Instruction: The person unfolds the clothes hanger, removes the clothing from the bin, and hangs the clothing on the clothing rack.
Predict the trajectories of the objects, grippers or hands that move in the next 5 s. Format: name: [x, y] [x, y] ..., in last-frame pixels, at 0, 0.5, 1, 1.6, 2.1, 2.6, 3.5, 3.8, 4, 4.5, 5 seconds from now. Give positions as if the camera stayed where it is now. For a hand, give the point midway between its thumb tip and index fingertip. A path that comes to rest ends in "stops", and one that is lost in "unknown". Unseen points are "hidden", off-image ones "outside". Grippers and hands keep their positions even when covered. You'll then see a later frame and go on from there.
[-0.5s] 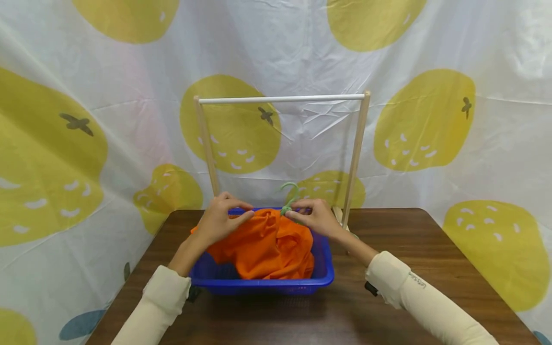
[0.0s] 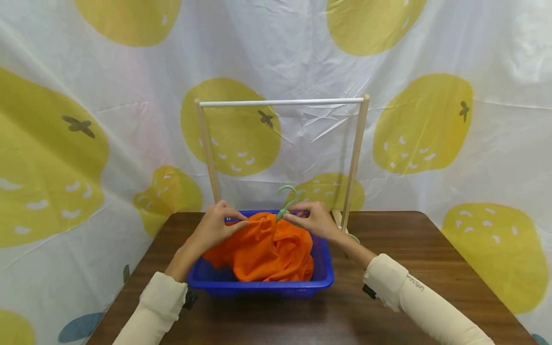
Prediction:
light green folding hanger: [283, 213] [278, 212] [285, 210] [278, 209] [277, 209] [273, 211] [270, 214] [268, 214] [267, 212] [253, 209] [247, 207]
left hand: [253, 221] [263, 219] [251, 220] [268, 215] [277, 212] [274, 212] [272, 211] [271, 213] [268, 211] [257, 209] [251, 208]
right hand: [289, 213] [283, 212] [291, 210] [282, 211] [281, 210] [280, 214] [277, 211] [278, 214] [280, 214] [293, 228] [296, 233]

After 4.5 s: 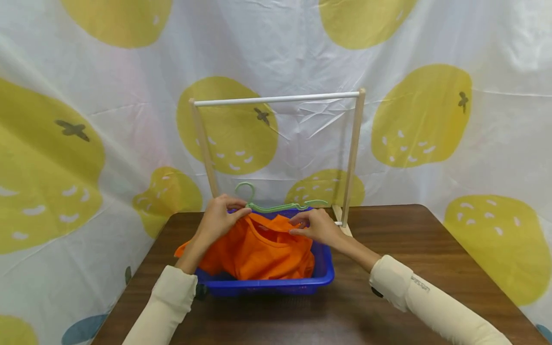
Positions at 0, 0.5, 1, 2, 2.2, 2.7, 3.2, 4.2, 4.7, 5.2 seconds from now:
light green folding hanger: [251, 207] [245, 206] [240, 211] [236, 217] [235, 217] [240, 218] [248, 214] [241, 207] [254, 204] [246, 203]
left hand: [255, 207] [249, 206] [244, 211] [241, 218] [240, 219] [245, 220] [251, 215] [245, 208] [256, 206] [250, 204]
right hand: [292, 225] [295, 230] [309, 219] [319, 208] [320, 206] [315, 201] [303, 202] [304, 204] [279, 201] [293, 201]

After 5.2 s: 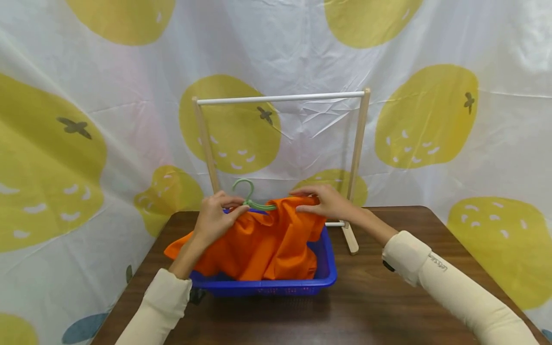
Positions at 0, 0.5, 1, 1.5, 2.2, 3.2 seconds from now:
orange T-shirt: [263, 243] [267, 243] [266, 243] [273, 242] [274, 233] [283, 203]
light green folding hanger: [248, 203] [261, 202] [258, 201] [270, 195] [276, 185] [283, 134]
left hand: [253, 204] [264, 203] [262, 201] [272, 195] [263, 196] [270, 148]
right hand: [296, 201] [280, 203] [289, 203] [288, 201] [294, 191] [323, 164]

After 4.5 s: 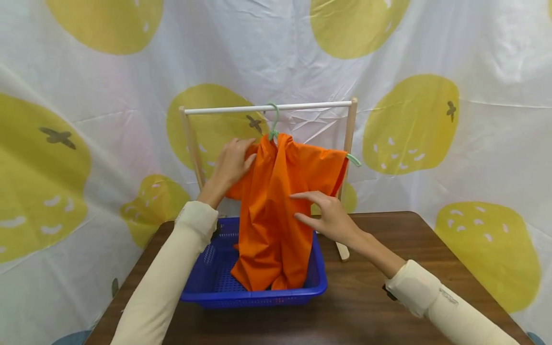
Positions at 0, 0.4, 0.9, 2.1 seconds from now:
left hand: [260, 149] [241, 171] [226, 218] [211, 236]
right hand: [296, 205] [310, 210] [297, 239] [269, 268]

